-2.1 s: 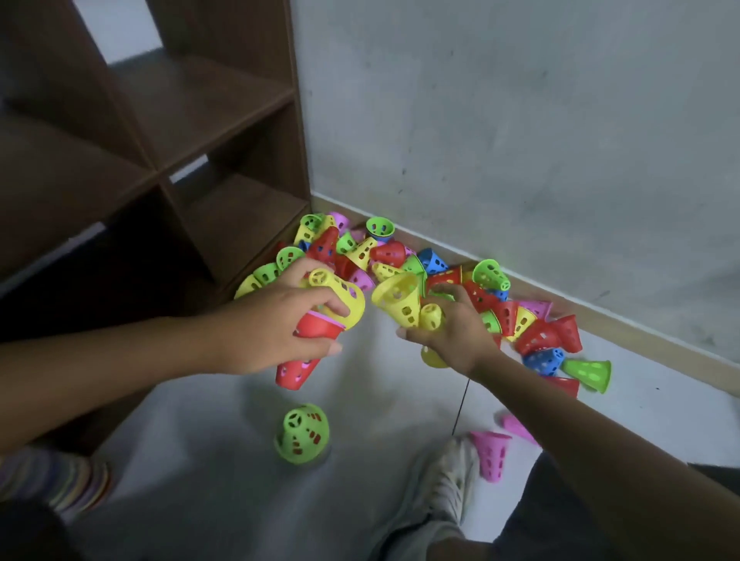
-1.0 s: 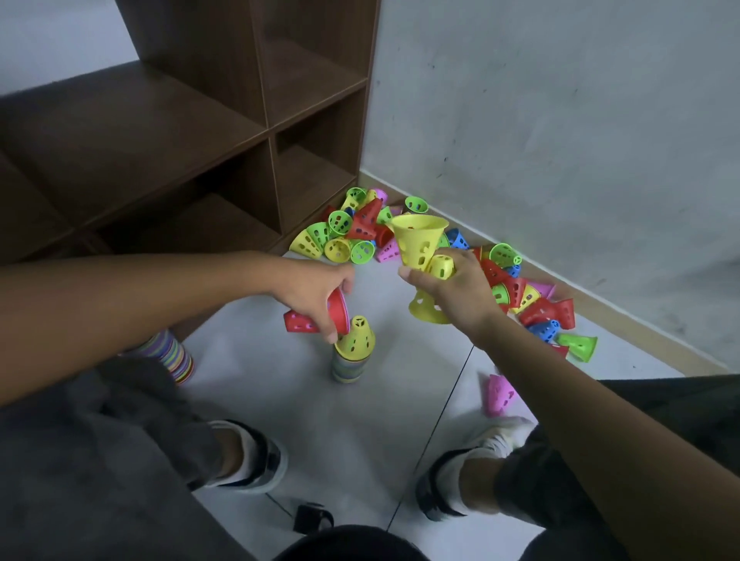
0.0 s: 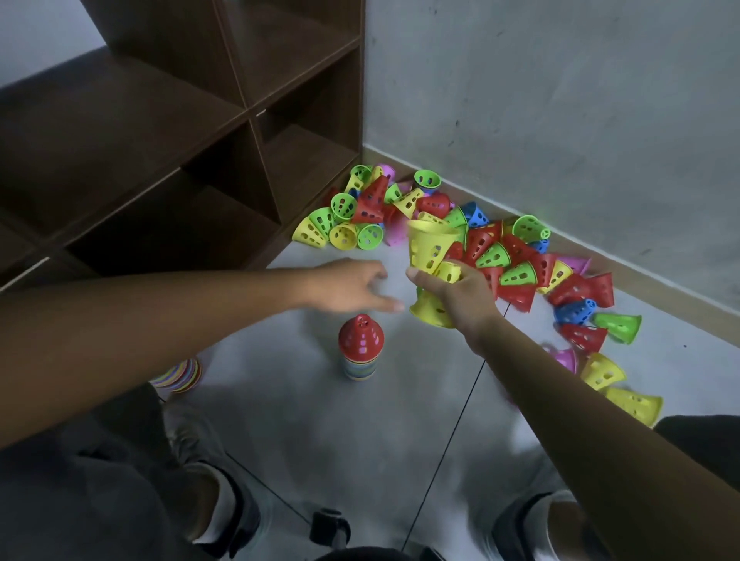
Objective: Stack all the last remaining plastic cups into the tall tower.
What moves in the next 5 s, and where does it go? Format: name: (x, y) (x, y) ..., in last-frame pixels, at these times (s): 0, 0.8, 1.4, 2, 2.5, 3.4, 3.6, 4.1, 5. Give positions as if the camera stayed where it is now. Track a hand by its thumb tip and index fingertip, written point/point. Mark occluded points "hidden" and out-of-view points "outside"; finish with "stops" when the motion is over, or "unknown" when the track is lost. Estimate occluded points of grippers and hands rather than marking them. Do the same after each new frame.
yellow plastic cup: (430, 245) (353, 297) (365, 332) (358, 340) (358, 340) hidden hidden hidden hidden
yellow plastic cup: (436, 297) (440, 303) (443, 302) (426, 299) (424, 294) (355, 329) (358, 333) stops
green plastic cup: hidden hidden (416, 290) (386, 290) (352, 290) hidden hidden hidden hidden
left hand: (406, 312)/(387, 277) (359, 325)/(331, 296) (370, 351)/(345, 324) (369, 272)/(372, 287) (358, 283)/(358, 271) (319, 310)/(318, 282) (325, 306)/(324, 280) (465, 321)/(468, 303) (555, 394)/(578, 345)
right hand: (410, 272)/(420, 281) (418, 281)/(423, 279) (422, 278)/(423, 268) (404, 275)/(397, 264) (399, 268)/(394, 259) (332, 329)/(341, 300) (347, 344)/(352, 303) (503, 350)/(508, 329) (606, 375)/(640, 379)

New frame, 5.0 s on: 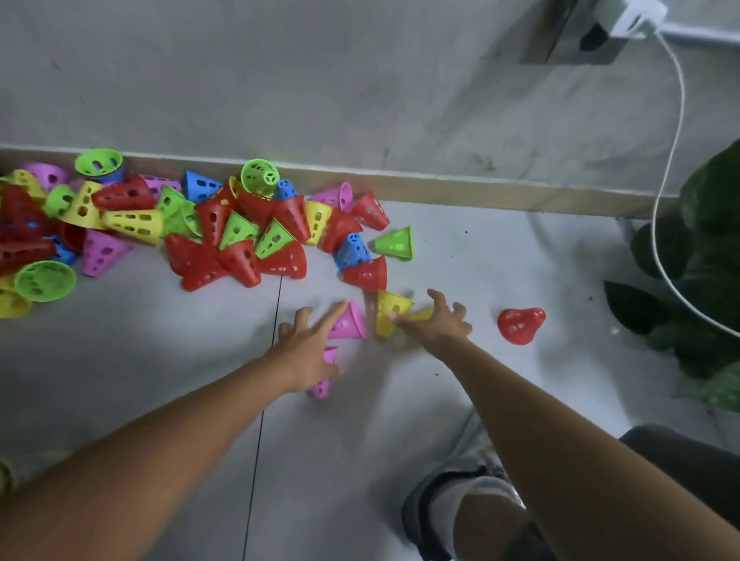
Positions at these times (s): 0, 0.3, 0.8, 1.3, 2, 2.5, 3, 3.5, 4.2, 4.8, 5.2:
red plastic cup: (520, 324) (520, 324) (504, 310) (437, 309) (396, 314) (380, 331) (331, 295) outside outside outside outside
yellow plastic cup: (421, 316) (421, 316) (421, 316) (405, 342) (380, 361) (383, 370) (320, 349) outside outside outside outside
yellow plastic cup: (390, 312) (390, 312) (390, 312) (404, 303) (363, 311) (323, 328) (131, 348) outside hidden outside outside
pink plastic cup: (346, 323) (346, 323) (346, 323) (379, 315) (355, 338) (308, 352) (130, 368) outside outside outside outside
pink plastic cup: (324, 376) (324, 376) (324, 376) (356, 357) (339, 379) (285, 399) (71, 449) outside outside outside outside
left hand: (339, 368)/(344, 298) (348, 366)/(349, 296) (375, 340)/(364, 277) (394, 327)/(389, 284) (368, 341)/(366, 295) (317, 356)/(314, 310) (135, 395)/(130, 360) outside outside outside outside
right hand: (388, 312)/(429, 292) (419, 288)/(454, 279) (473, 292)/(493, 295) (405, 310)/(421, 302) (380, 316)/(381, 312) (382, 318)/(392, 312) (313, 275)/(334, 287) outside outside outside outside

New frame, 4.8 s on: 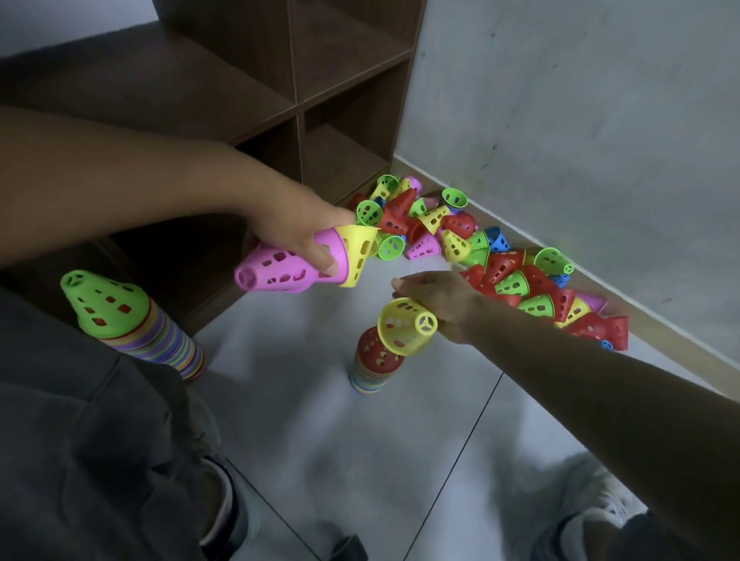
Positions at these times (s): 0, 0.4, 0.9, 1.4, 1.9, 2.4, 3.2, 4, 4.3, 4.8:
yellow plastic cup: (407, 326) (389, 335) (381, 349) (381, 349) (381, 349) hidden hidden hidden hidden hidden
yellow plastic cup: (356, 252) (355, 252) (373, 245) (412, 245) (399, 298) (374, 349) (381, 352) (381, 352) (381, 352) hidden
pink plastic cup: (328, 254) (327, 254) (346, 252) (370, 251) (339, 256) (332, 255) (371, 237) (425, 248) (409, 303) (381, 349)
pink plastic cup: (276, 270) (275, 272) (298, 273) (312, 274) (284, 272) (279, 272) (320, 271) (326, 278) (316, 295) (308, 288)
left hand: (331, 271)/(334, 242) (325, 274)/(331, 242) (353, 263)/(350, 241) (366, 265)/(370, 229) (334, 269)/(337, 234) (327, 270)/(332, 237) (373, 249)/(370, 241) (371, 253)/(347, 260) (367, 268)/(328, 297) (378, 292)/(342, 281)
right hand: (392, 286)/(397, 293) (384, 310)/(385, 308) (402, 226)/(380, 244) (412, 236)/(398, 237) (390, 315)/(392, 276) (378, 364)/(372, 322) (392, 242)/(375, 245) (424, 229)/(422, 229) (395, 310)/(403, 277) (386, 363)/(376, 315)

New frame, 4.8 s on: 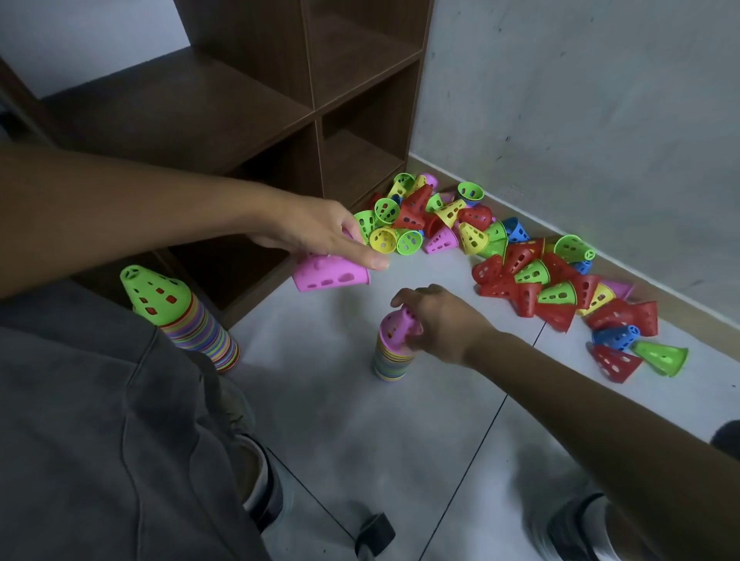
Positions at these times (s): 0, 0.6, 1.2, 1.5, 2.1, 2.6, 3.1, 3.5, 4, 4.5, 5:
stack of multicolored cups: (394, 350) (394, 350) (394, 350) (394, 350) (431, 340) (510, 328) (578, 331) (564, 330) stops
pink plastic cup: (330, 272) (414, 308) (407, 338) (407, 338) (448, 318) (529, 309) (602, 315) (580, 321) stops
green plastic cup: (661, 357) (661, 357) (661, 357) (661, 357) (661, 357) (661, 357) (661, 357) (657, 348) (648, 353) (639, 357) (635, 372)
red plastic cup: hidden hidden hidden hidden (527, 297) (527, 297) (527, 297) (527, 297) (527, 297) (530, 299) (534, 284)
left hand: (392, 271)/(360, 266) (410, 334)/(402, 291) (448, 326)/(431, 299) (445, 336)/(430, 304) (467, 344)/(449, 313) (537, 335)/(527, 307) (612, 350)/(601, 309) (547, 345)/(580, 306) (524, 308)/(545, 278) (541, 307)/(525, 286) (536, 277)/(526, 279)
right hand: (405, 345)/(394, 301) (475, 328)/(477, 302) (518, 335)/(520, 315) (535, 323)/(542, 302) (560, 348)/(567, 338) (600, 358)/(609, 349) (650, 343)/(657, 340) (654, 347)/(677, 330) (613, 320)/(651, 288) (644, 315)/(662, 299) (632, 317)/(640, 312)

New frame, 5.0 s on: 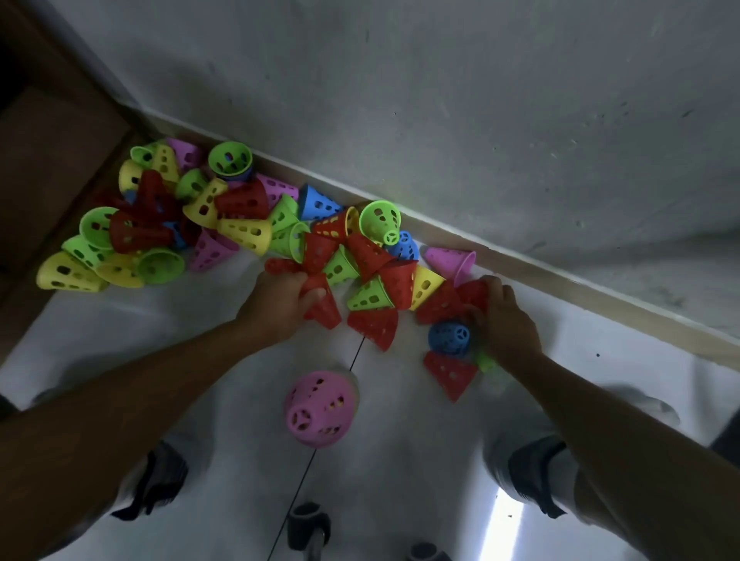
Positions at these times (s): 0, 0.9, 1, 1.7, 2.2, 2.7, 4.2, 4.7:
green plastic cup: (486, 361) (509, 340) (506, 353) (483, 419) (437, 416) (321, 383) (288, 463) hidden
red plastic cup: (474, 296) (431, 288) (408, 307) (335, 434) (287, 471) (287, 471) hidden hidden
red plastic cup: (320, 301) (281, 338) (276, 368) (225, 388) (215, 392) (212, 387) (266, 342) (287, 461)
red plastic cup: hidden (222, 390) (219, 419) (182, 440) (174, 443) (175, 441) (198, 404) (203, 381)
left hand: (320, 292)/(302, 301) (230, 333)/(260, 327) (233, 356)/(258, 363) (205, 382)/(229, 397) (179, 381)/(199, 393) (187, 392)/(206, 390) (177, 386)/(223, 391) (203, 387)/(235, 378)
right hand: (467, 304)/(482, 290) (424, 304)/(439, 255) (407, 324)/(409, 268) (315, 464)/(331, 398) (264, 384)/(307, 382) (283, 303)/(269, 296) (270, 331)/(280, 305) (257, 498)/(278, 365)

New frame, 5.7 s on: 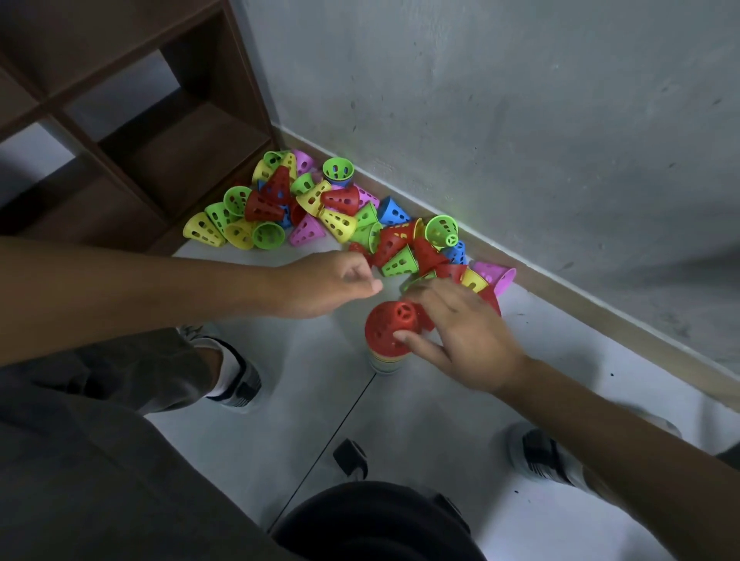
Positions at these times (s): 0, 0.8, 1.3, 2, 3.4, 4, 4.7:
bunch of red and green cups: hidden (436, 274) (439, 275) (442, 297) (414, 239) (362, 218) (354, 225)
yellow plastic cup: (473, 281) (473, 281) (473, 281) (469, 279) (487, 270) (436, 242) (383, 324)
red plastic cup: hidden (472, 303) (472, 303) (472, 314) (492, 314) (496, 294) (460, 350)
left hand: (382, 280)/(373, 285) (406, 266)/(403, 257) (434, 288)/(441, 257) (441, 314)/(435, 305) (419, 235)/(417, 231) (376, 222)/(364, 221) (367, 225)/(356, 225)
right hand: (399, 328)/(408, 297) (463, 288)/(480, 261) (475, 287)/(488, 275) (482, 292)/(482, 291) (507, 271)/(496, 281) (465, 241)/(452, 244) (406, 308)/(415, 320)

